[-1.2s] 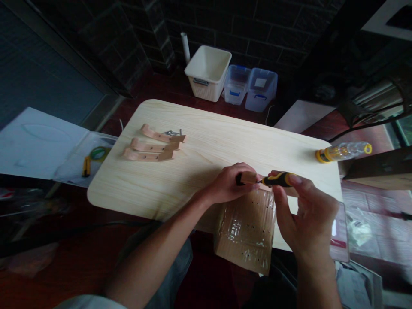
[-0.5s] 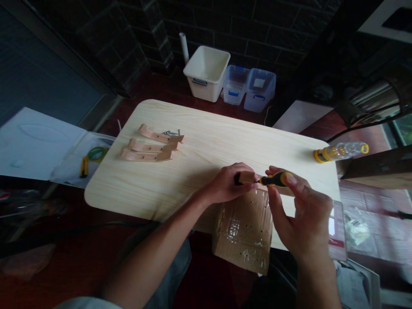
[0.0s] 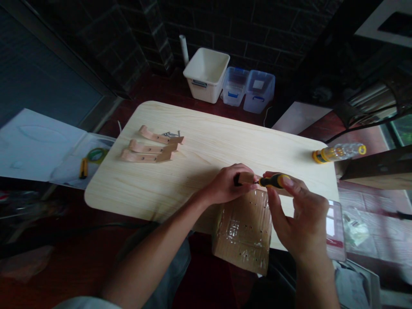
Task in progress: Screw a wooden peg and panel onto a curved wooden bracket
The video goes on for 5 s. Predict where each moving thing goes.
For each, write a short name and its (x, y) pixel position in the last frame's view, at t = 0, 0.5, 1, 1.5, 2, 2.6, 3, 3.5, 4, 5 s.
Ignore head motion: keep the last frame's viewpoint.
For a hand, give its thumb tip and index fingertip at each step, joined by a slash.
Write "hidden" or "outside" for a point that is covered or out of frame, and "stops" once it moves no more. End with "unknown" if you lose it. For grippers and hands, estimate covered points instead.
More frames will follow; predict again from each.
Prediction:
yellow and black screwdriver: (274, 181) (275, 180) (277, 185) (279, 182) (277, 183) (286, 197) (288, 192) (280, 187) (281, 181) (280, 179)
left hand: (258, 187)/(257, 182) (259, 188)/(257, 182) (261, 190)/(258, 184) (263, 189)/(259, 185) (261, 191)/(258, 185) (263, 201)/(255, 191) (262, 199)/(256, 190) (259, 192)/(259, 184) (257, 190)/(258, 183) (259, 188)/(258, 183)
right hand: (270, 194)/(272, 176) (273, 193)/(276, 175) (277, 198)/(280, 184) (279, 193)/(287, 180) (278, 196)/(285, 178) (288, 210)/(295, 180) (289, 208)/(294, 183) (281, 198)/(285, 183) (281, 195)/(289, 180) (277, 193)/(288, 175)

